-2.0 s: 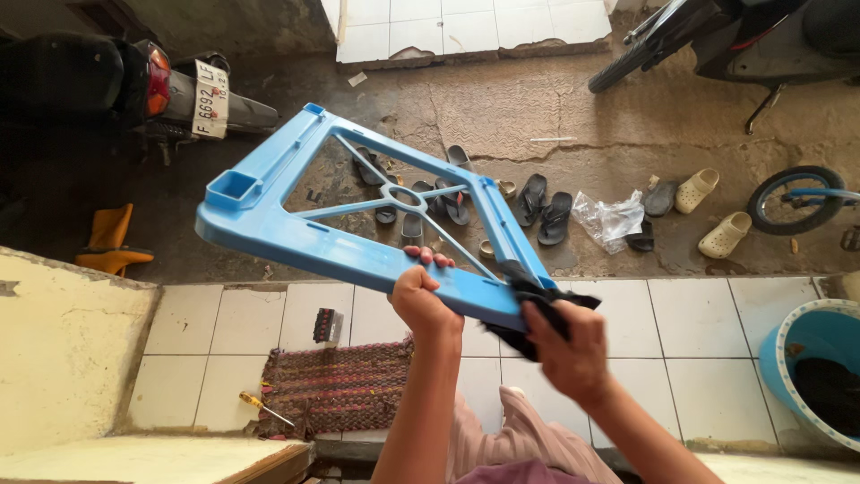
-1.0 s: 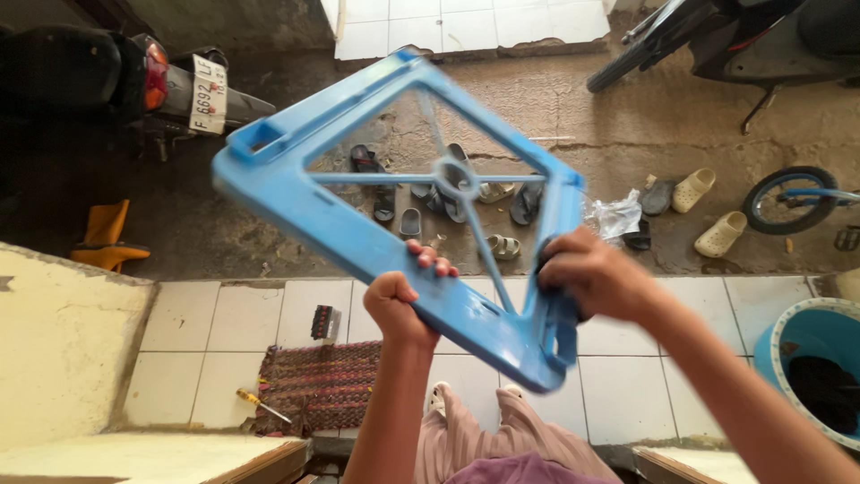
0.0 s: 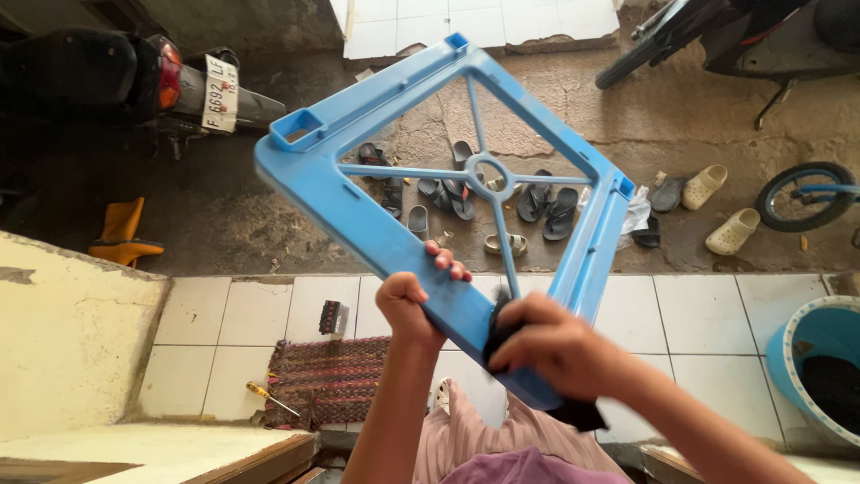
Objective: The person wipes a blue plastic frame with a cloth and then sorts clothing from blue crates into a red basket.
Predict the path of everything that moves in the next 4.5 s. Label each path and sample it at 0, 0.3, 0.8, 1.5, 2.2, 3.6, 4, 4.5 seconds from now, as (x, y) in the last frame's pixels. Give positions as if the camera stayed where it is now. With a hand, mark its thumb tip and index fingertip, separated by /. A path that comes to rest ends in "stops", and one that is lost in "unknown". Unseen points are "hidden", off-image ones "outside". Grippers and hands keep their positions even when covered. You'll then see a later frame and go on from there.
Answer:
blue plastic frame: (486, 176) (506, 174) (502, 180) (502, 186) (525, 189) (535, 212) (511, 235) (507, 250)
black cloth: (508, 336) (554, 208) (517, 307) (523, 325) (499, 177) (493, 244) (476, 281) (511, 218)
left hand: (419, 294)/(432, 252) (424, 306)/(444, 257) (431, 308)/(448, 262) (422, 307)/(441, 260) (438, 306)/(465, 266) (286, 247)/(307, 236) (456, 55)/(413, 14) (439, 84)/(413, 134)
right hand: (524, 357)/(505, 361) (550, 220)/(542, 192) (543, 329)/(510, 321) (542, 340)/(518, 331) (503, 191)/(498, 156) (489, 211)/(460, 202) (455, 233)/(430, 228) (526, 168)/(524, 138)

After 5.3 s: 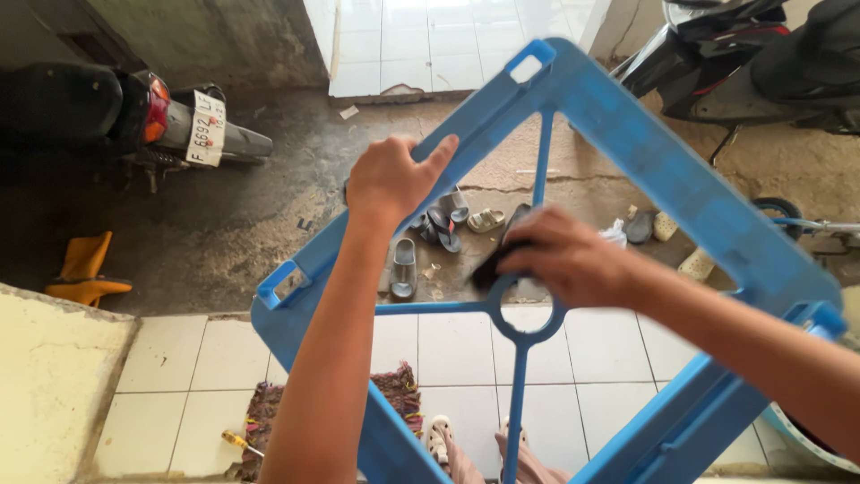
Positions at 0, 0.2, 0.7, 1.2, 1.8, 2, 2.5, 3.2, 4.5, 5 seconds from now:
blue plastic frame: (527, 308) (539, 312) (509, 322) (515, 329) (506, 334) (487, 332) (491, 330) (489, 337) (505, 342) (509, 347)
black cloth: (500, 258) (538, 148) (503, 341) (535, 309) (474, 293) (542, 322) (497, 299) (601, 345) (606, 295) (558, 272)
left hand: (454, 146)/(427, 181) (471, 144)/(438, 175) (454, 182)/(425, 205) (467, 198)/(443, 214) (467, 206)/(441, 224) (444, 209)/(417, 224) (453, 205)/(427, 219) (457, 210)/(427, 221) (473, 207)/(442, 217) (490, 199)/(458, 208)
right hand: (527, 273)/(507, 270) (551, 142)/(533, 147) (516, 375)/(489, 368) (482, 348)/(469, 328) (458, 334)/(431, 309) (577, 357)/(534, 339) (512, 339)/(505, 326) (596, 345)/(595, 335) (588, 253)/(603, 215) (540, 198)/(543, 194)

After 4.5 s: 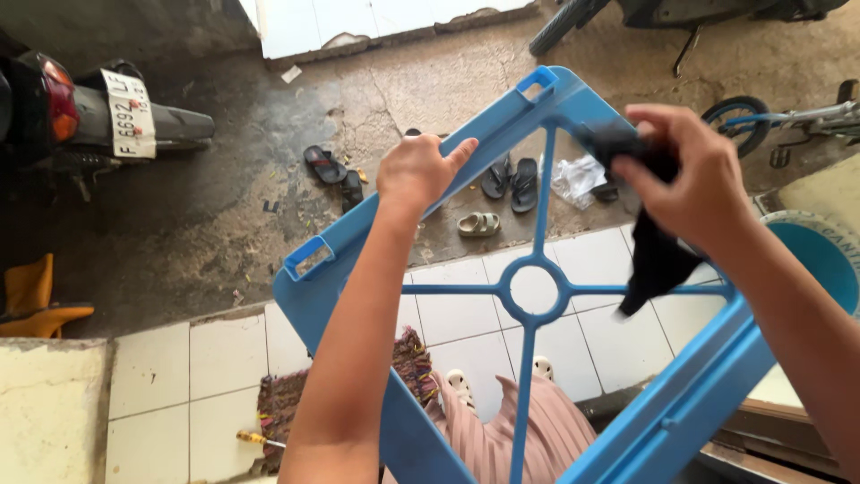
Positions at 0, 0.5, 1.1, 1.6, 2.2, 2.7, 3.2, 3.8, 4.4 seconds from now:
blue plastic frame: (535, 289) (544, 293) (491, 287) (532, 274) (519, 248) (572, 278) (532, 316) (550, 315) (539, 320)
black cloth: (652, 215) (581, 202) (620, 234) (565, 149) (695, 182) (660, 128) (591, 141) (629, 123) (653, 242)
left hand: (476, 145)/(438, 164) (498, 131)/(457, 149) (427, 145)/(397, 172) (472, 126)/(434, 152) (445, 119)/(406, 152) (429, 219)/(391, 249) (499, 85)/(471, 128) (532, 102)/(485, 144) (504, 136)/(467, 151)
right hand: (625, 171)/(639, 123) (550, 122)/(553, 116) (660, 204)/(657, 197) (574, 111)/(580, 98) (689, 169)/(726, 146) (661, 95)/(667, 84) (593, 100)/(598, 90) (679, 57)/(660, 38) (678, 250)/(651, 236)

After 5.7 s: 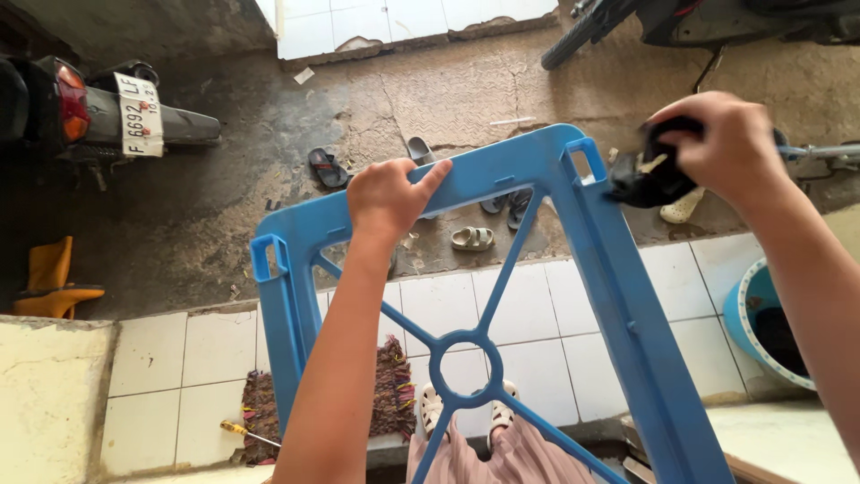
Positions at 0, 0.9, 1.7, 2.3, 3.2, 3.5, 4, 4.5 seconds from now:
blue plastic frame: (465, 368) (466, 363) (468, 357) (488, 360) (514, 354) (525, 350) (524, 350) (550, 348)
black cloth: (654, 175) (618, 252) (612, 407) (585, 327) (586, 155) (644, 186) (595, 172) (506, 165)
left hand: (452, 167)/(416, 184) (459, 170)/(420, 183) (458, 171)/(420, 188) (497, 181)/(458, 195) (536, 146)/(497, 194) (559, 130)/(520, 176) (588, 150)/(576, 106) (455, 135)/(449, 121)
right hand: (667, 134)/(656, 119) (642, 225)/(617, 232) (653, 412)/(636, 401) (616, 326)/(602, 324) (597, 152)/(594, 133) (546, 148)/(549, 124) (582, 176)/(593, 83) (602, 160)/(601, 121)

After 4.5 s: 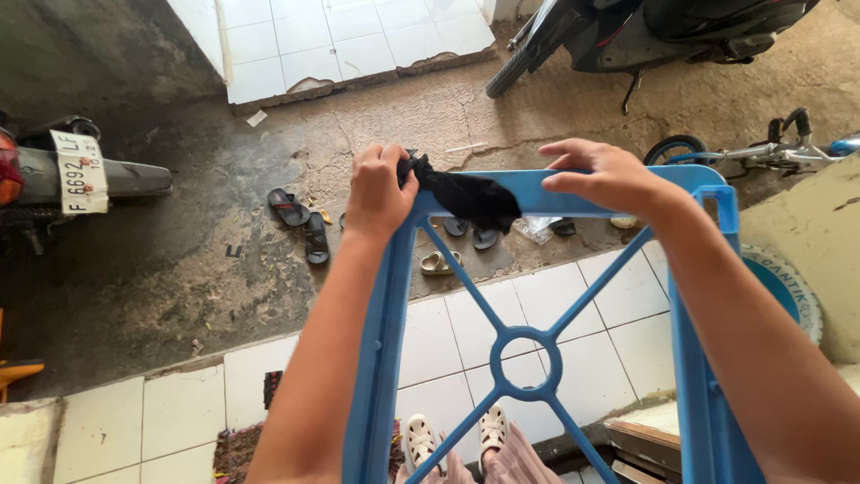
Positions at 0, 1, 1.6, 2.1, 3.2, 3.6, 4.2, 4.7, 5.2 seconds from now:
blue plastic frame: (525, 363) (522, 362) (524, 359) (516, 360) (507, 362) (508, 359) (520, 362) (518, 357) (527, 362)
black cloth: (464, 195) (364, 192) (367, 348) (354, 345) (407, 370) (418, 371) (420, 377) (415, 402) (444, 467)
left hand: (413, 171)/(406, 159) (331, 227)/(317, 225) (378, 339)/(363, 331) (383, 362)/(375, 350) (334, 332)/(394, 316) (342, 362)/(389, 300) (349, 347)/(399, 299) (363, 343)/(405, 301) (357, 345)/(410, 297)
right hand: (548, 185)/(543, 149) (526, 196)/(515, 167) (531, 201)/(520, 167) (521, 205)/(508, 174) (443, 273)/(437, 247) (419, 385)/(426, 365) (429, 400)/(409, 387) (433, 408)/(409, 403) (448, 456)/(432, 446)

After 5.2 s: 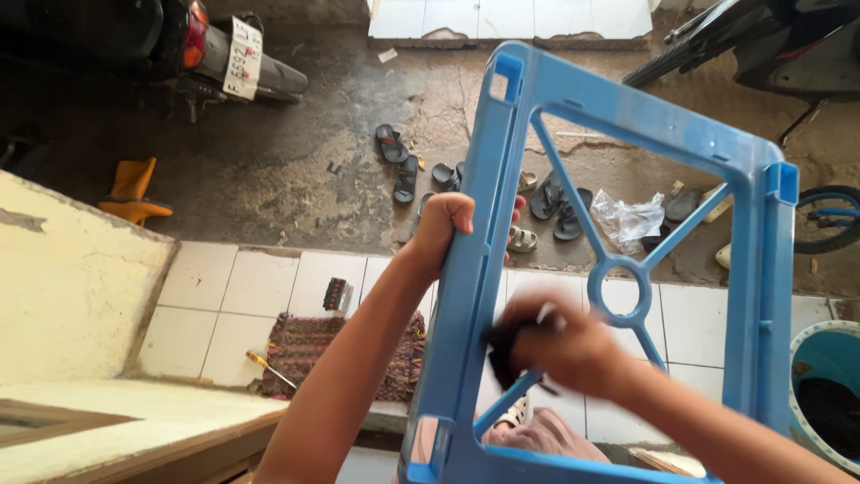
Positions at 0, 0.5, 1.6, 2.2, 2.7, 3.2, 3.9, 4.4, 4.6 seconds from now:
blue plastic frame: (618, 290) (601, 295) (578, 313) (579, 287) (534, 168) (530, 138) (599, 236) (564, 315) (569, 317)
black cloth: (508, 350) (495, 354) (530, 328) (630, 255) (646, 248) (808, 226) (796, 304) (813, 353) (837, 293)
left hand: (466, 221)/(520, 203) (479, 214)/(517, 212) (483, 220)/(507, 227) (522, 207)/(537, 204) (598, 250)/(593, 188) (536, 263)/(563, 225) (629, 251)/(641, 192) (582, 157)/(549, 164) (591, 162)/(554, 168)
right hand: (513, 345)/(505, 326) (494, 419)/(482, 397) (556, 311)/(544, 301) (700, 212)/(710, 205) (654, 210)/(649, 204) (802, 204)/(791, 199) (825, 312)/(798, 316) outside/(837, 328) (856, 302)/(852, 282)

